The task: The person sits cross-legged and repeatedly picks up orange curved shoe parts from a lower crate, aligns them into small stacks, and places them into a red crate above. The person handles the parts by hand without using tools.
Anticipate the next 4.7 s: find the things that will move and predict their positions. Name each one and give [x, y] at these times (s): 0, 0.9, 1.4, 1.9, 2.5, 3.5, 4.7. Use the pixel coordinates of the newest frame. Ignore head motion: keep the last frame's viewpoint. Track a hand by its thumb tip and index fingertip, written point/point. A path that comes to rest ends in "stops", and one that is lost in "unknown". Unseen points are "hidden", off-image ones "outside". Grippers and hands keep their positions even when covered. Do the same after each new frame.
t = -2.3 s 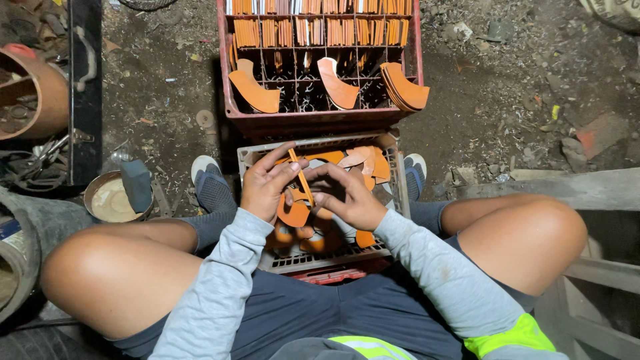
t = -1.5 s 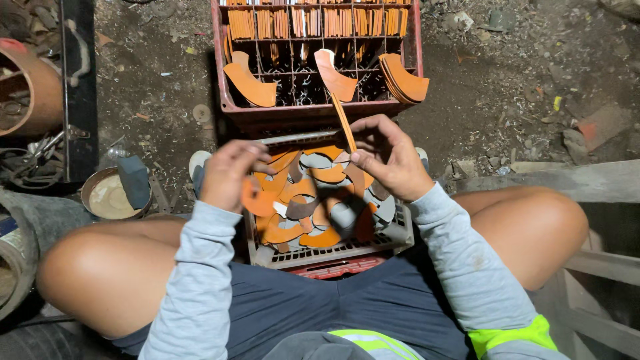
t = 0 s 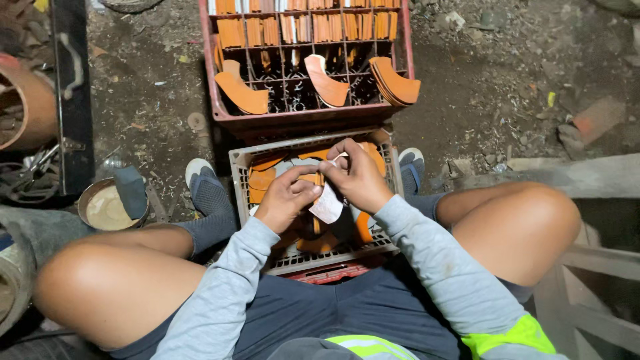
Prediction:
stack of orange curved shoe parts: [317, 184] [298, 174] [298, 184] [296, 189] [249, 171] [300, 182] [291, 181]
brown curved shoe part: hidden [331, 179] [342, 148] [373, 131] [364, 172] hidden hidden
left hand: [320, 191]/[321, 171] [290, 174]/[291, 161] [282, 170]/[286, 159] [285, 173]/[287, 164] [230, 155]/[233, 145] [291, 170]/[297, 157] [284, 164]/[292, 145]
right hand: [322, 166]/[330, 160] [317, 202]/[315, 180] [348, 158]/[354, 148] [379, 138]/[383, 124] [378, 176]/[374, 164] [301, 209]/[304, 180] [299, 209]/[298, 181]

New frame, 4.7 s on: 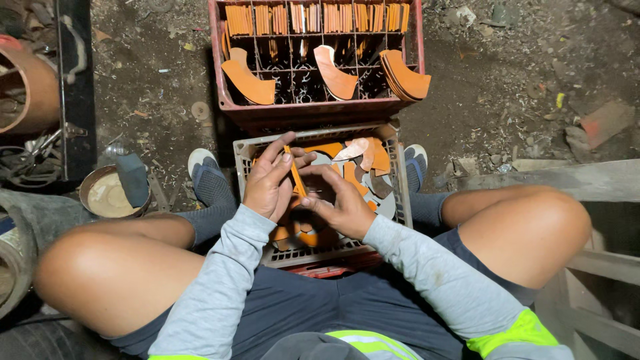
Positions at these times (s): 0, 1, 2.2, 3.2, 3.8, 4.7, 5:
stack of orange curved shoe parts: [295, 173] [191, 154] [212, 160] [186, 148] [221, 165] [300, 179] [304, 178]
wide orange curved shoe part: hidden hidden hidden [183, 176] [204, 181] [284, 193] [286, 194]
left hand: [289, 155]/[296, 136] [171, 139]/[166, 114] [214, 148]/[209, 124] [160, 124]/[178, 122] [207, 133]/[221, 127] [293, 154]/[299, 150] [295, 155]/[301, 149]
right hand: [303, 201]/[302, 173] [284, 182]/[283, 169] [280, 184]/[268, 166] [255, 169]/[259, 156] [276, 177]/[271, 167] [312, 205]/[313, 182] [310, 202]/[312, 174]

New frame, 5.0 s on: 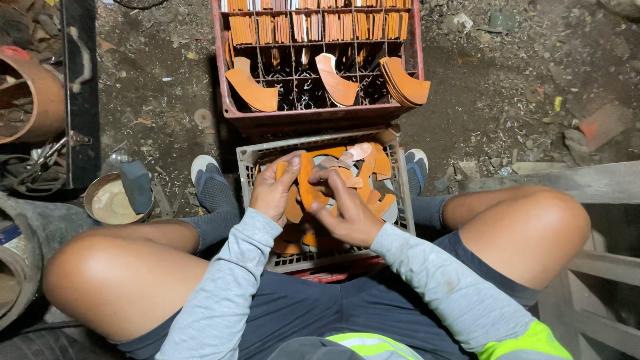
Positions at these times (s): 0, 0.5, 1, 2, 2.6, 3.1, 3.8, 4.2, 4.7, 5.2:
stack of orange curved shoe parts: [306, 182] [300, 177] [233, 155] [296, 183] [300, 190] [313, 188] [308, 191] [307, 185] [309, 178] [309, 177]
wide orange curved shoe part: [288, 198] [283, 193] [222, 180] [276, 196] [277, 197] [289, 201] [286, 199] [285, 196] [282, 194] [286, 199]
orange curved shoe part: hidden hidden hidden hidden [357, 190] [333, 175] [320, 172] [344, 164] [344, 164] [326, 170]
left hand: [296, 160]/[303, 154] [286, 150]/[295, 145] [211, 137]/[216, 120] [290, 164]/[299, 152] [294, 165]/[294, 157] [301, 168]/[311, 157] [302, 163]/[308, 152] [290, 154]/[291, 156] [289, 158]/[289, 152] [302, 162]/[305, 156]
right hand: [312, 206]/[314, 178] [308, 205]/[310, 180] [367, 187]/[370, 167] [378, 184]/[384, 178] [365, 198]/[381, 177] [338, 202]/[341, 175] [329, 196]/[329, 182] [341, 176]/[349, 166] [346, 173]/[355, 165] [328, 183]/[338, 173]

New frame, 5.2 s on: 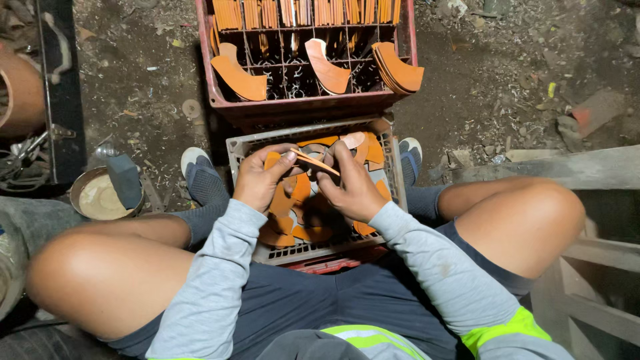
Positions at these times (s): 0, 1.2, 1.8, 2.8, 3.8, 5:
stack of orange curved shoe parts: [300, 170] [218, 155] [265, 157] [201, 151] [222, 158] [291, 188]
wide orange curved shoe part: [277, 193] [197, 182] [254, 188] [192, 188] [204, 183] hidden
orange curved shoe part: [316, 163] [229, 78] stops
left hand: [292, 155]/[296, 149] [193, 141]/[195, 117] [254, 141]/[254, 123] [187, 136]/[179, 115] [216, 144]/[210, 122] [295, 173]/[286, 160]
right hand: [319, 176]/[329, 165] [234, 93]/[236, 70] [274, 191]/[279, 169] [319, 180]/[326, 165] [290, 215]/[277, 199] [347, 176]/[328, 173]

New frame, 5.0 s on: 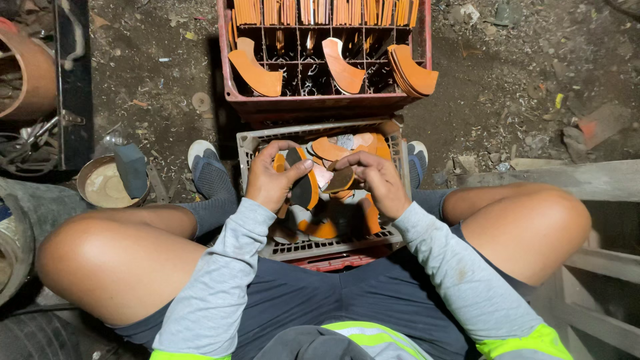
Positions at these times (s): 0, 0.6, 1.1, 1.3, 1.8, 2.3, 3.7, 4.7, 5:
stack of orange curved shoe parts: [304, 180] [309, 179] [302, 182] [312, 177] [302, 188] [299, 181] [205, 170] [275, 184] [288, 185]
tan curved shoe part: [342, 177] [347, 156] [327, 173] [331, 166] [317, 174] [307, 173] [419, 67] stops
left hand: [309, 165]/[300, 153] [296, 156]/[313, 144] [304, 156]/[300, 154] [305, 157]/[311, 157] [301, 153]/[306, 148] [291, 145]/[300, 143] [190, 124]/[197, 121] [291, 162]/[289, 158] [314, 172]/[312, 172]
right hand: [361, 170]/[341, 167] [352, 166]/[349, 148] [332, 177]/[335, 173] [339, 174]/[334, 163] [320, 187]/[318, 165] [318, 198]/[316, 174] [300, 204]/[308, 189] [342, 171]/[334, 166] [348, 166]/[340, 160]

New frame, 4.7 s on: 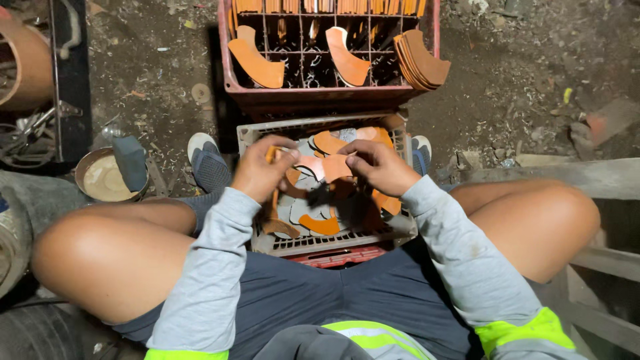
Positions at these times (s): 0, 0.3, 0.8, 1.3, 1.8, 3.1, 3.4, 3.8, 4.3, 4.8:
stack of orange curved shoe parts: [282, 175] [294, 176] [293, 172] [292, 171] [307, 185] [308, 182] [308, 185] [288, 157] [292, 164] [309, 163]
orange and brown curved shoe part: [335, 166] [335, 165] [329, 151] [318, 152] [315, 143] [362, 125] [373, 119] hidden hidden hidden
orange-tan curved shoe part: hidden hidden hidden hidden hidden hidden [343, 143] [343, 143] [326, 145] [333, 137]
left hand: [298, 153]/[296, 149] [322, 163]/[319, 164] [323, 176]/[322, 153] [320, 171]/[312, 145] [311, 146]/[317, 149] [301, 153]/[308, 140] [314, 154]/[296, 130] [286, 136]/[282, 120] [300, 149]/[300, 136] [298, 145]/[301, 134]
right hand: [349, 164]/[341, 158] [356, 158]/[348, 152] [392, 137]/[393, 131] [388, 144]/[392, 138] [326, 169]/[326, 157] [370, 137]/[373, 133] [380, 130]/[386, 125] [316, 172]/[317, 163] [339, 138]/[355, 138] [360, 141]/[357, 131]

